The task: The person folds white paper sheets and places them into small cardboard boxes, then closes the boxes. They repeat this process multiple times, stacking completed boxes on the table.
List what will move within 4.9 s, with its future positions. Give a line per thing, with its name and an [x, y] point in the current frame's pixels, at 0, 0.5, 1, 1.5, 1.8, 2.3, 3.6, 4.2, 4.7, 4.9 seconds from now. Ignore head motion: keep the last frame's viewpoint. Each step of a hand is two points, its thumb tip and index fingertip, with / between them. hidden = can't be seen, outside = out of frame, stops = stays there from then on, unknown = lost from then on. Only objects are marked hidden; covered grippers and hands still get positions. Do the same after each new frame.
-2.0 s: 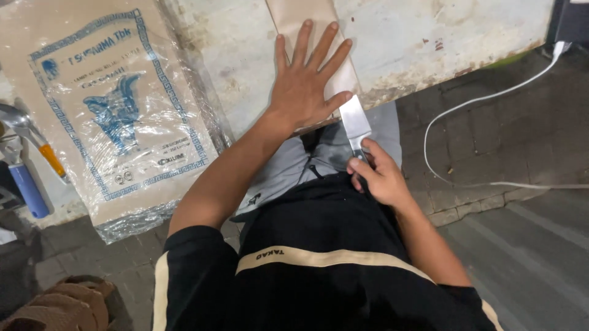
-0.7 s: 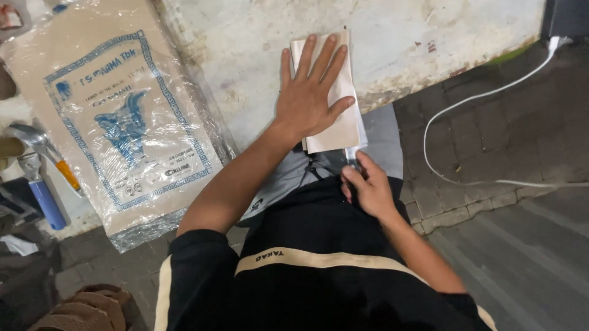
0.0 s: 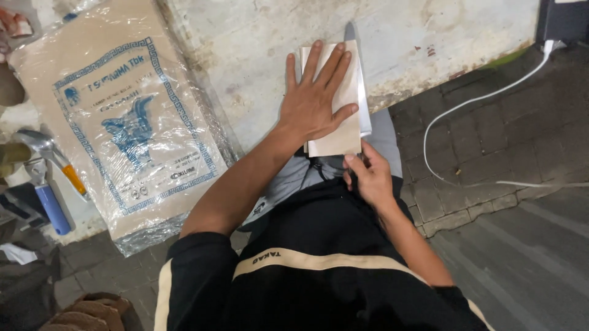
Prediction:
chef's knife with black handle: [364, 110] [430, 64] [443, 42] [392, 147] [379, 150] [381, 156] [347, 110] [362, 156] [355, 129] [355, 122]
beige glossy paper sheet: [334, 99] [323, 93] [311, 54] [283, 37] [289, 52] [299, 88] [302, 60] [321, 107] [326, 114] [324, 112]
left hand: [358, 106]/[347, 55] [341, 101]/[322, 30] [327, 70]/[290, 15] [315, 87]/[320, 53] [311, 87]/[303, 61] [309, 94]/[302, 97] [339, 84]/[324, 42] [356, 131]/[343, 81] [341, 101]/[321, 58] [341, 99]/[322, 56]
right hand: [348, 154]/[345, 140] [417, 129]/[416, 114] [436, 104]/[443, 78] [409, 199]/[408, 175] [398, 200]/[395, 177] [403, 207]/[397, 184] [361, 151]/[359, 133] [375, 199]/[369, 179] [358, 173]/[359, 153] [358, 165]/[356, 149]

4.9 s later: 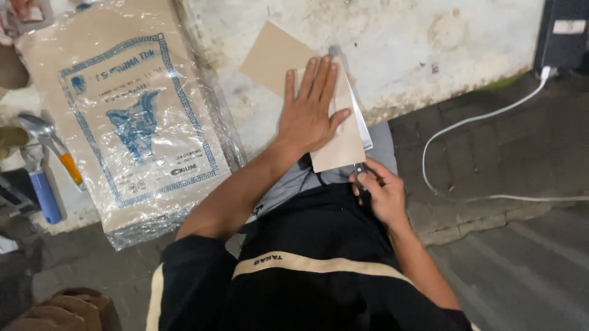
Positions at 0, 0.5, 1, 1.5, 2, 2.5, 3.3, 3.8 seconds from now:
chef's knife with black handle: [363, 131] [431, 85] [430, 21] [434, 25] stops
beige glossy paper sheet: [331, 120] [326, 115] [276, 98] [241, 91] [194, 115] [269, 92] [285, 110] [310, 125]
beige glossy paper sheet: hidden [357, 133] [329, 109] [329, 109] [329, 109] [329, 109] hidden hidden
beige glossy paper sheet: [278, 61] [278, 61] [278, 61] [275, 100] [240, 98] [275, 153] hidden hidden
left hand: [349, 109]/[334, 66] [342, 111]/[320, 58] [270, 65]/[269, 48] [242, 67]/[211, 35] [197, 115]/[198, 96] [245, 72]/[237, 51] [255, 86]/[252, 63] [275, 106]/[258, 78]
right hand: [361, 175]/[360, 158] [432, 135]/[445, 110] [463, 66]/[461, 37] [320, 114]/[347, 72] [365, 70]/[367, 75] [424, 107]/[426, 110] [332, 163]/[314, 167] [318, 151]/[328, 138]

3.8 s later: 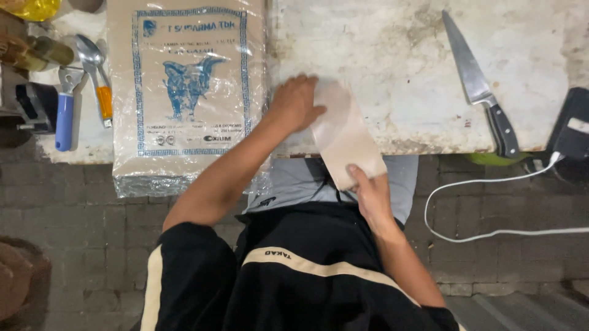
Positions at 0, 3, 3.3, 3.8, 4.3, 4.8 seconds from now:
beige glossy paper sheet: [348, 136] [522, 42] [522, 42] [520, 42] [477, 150] [358, 133]
small brown cardboard box: hidden hidden [434, 86] [356, 109] stops
right hand: [348, 161]/[356, 154] [529, 71]/[555, 65] [516, 76]/[554, 70] [572, 66]/[578, 65] [532, 150]/[555, 151] [396, 134]/[413, 129]

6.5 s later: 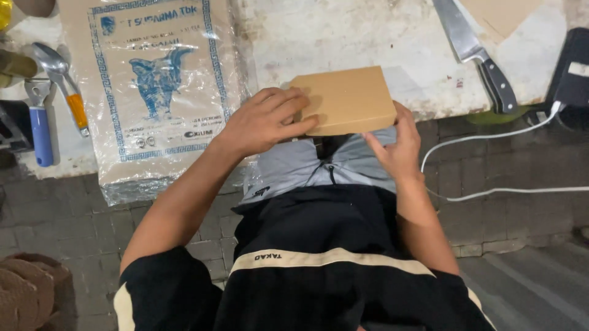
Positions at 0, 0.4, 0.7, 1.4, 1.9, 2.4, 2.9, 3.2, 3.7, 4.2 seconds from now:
beige glossy paper sheet: [502, 11] [502, 11] [502, 11] [502, 11] [502, 11] [502, 11] [502, 11] outside [356, 41] [308, 120]
small brown cardboard box: [344, 101] [334, 106] [337, 90] outside outside hidden hidden hidden hidden hidden
small brown cardboard box: hidden hidden hidden outside outside [359, 107] [329, 84] stops
left hand: [297, 116]/[316, 119] [305, 144]/[314, 130] [320, 119]/[294, 79] outside [351, 24]/outside [339, 104]/[333, 84] [290, 13]/[282, 22] [278, 51]/[250, 23] [327, 111]/[322, 73] [301, 123]/[309, 117]
right hand: [364, 132]/[389, 111] [369, 141]/[399, 115] [374, 113]/[387, 88] outside outside [370, 134]/[405, 109] [492, 34]/[514, 14] [501, 30]/[499, 35] [396, 114]/[392, 115] [384, 123]/[390, 94]

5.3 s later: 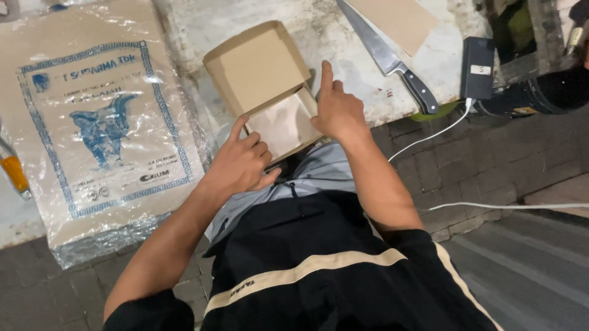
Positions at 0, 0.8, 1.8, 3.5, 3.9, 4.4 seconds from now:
small brown cardboard box: [272, 106] [282, 109] [282, 101] outside hidden hidden
small brown cardboard box: hidden hidden hidden hidden [323, 89] [306, 109]
left hand: [280, 167]/[260, 158] [234, 106]/[225, 76] [272, 145]/[245, 118] [285, 109]/[274, 79] [302, 144]/[299, 101] [290, 93]/[297, 66]
right hand: [314, 118]/[327, 63] [323, 117]/[323, 104] [314, 130]/[324, 96] unknown

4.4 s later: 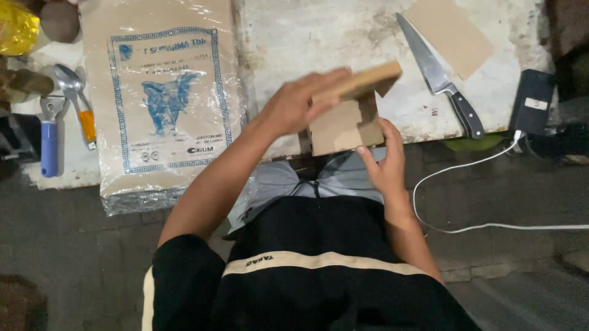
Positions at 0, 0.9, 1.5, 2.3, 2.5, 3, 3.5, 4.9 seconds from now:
beige glossy paper sheet: [449, 35] [448, 39] [320, 116] [324, 121] [322, 123] [317, 121] hidden hidden
small brown cardboard box: [348, 112] [318, 95] [318, 95] [319, 99] [319, 100] [316, 98] [322, 113] [321, 106]
left hand: [334, 98]/[345, 74] [277, 97]/[269, 77] [300, 129]/[286, 90] [314, 157]/[298, 144] [314, 157]/[297, 143] [284, 69]/[263, 57] [283, 145]/[307, 124] [304, 142]/[310, 130]
right hand: [359, 145]/[384, 117] [471, 68]/[475, 63] [348, 127]/[349, 121] [348, 124]/[353, 124] [345, 126]/[350, 123] [340, 147]/[354, 99] [343, 142]/[387, 104] [344, 133]/[376, 109]

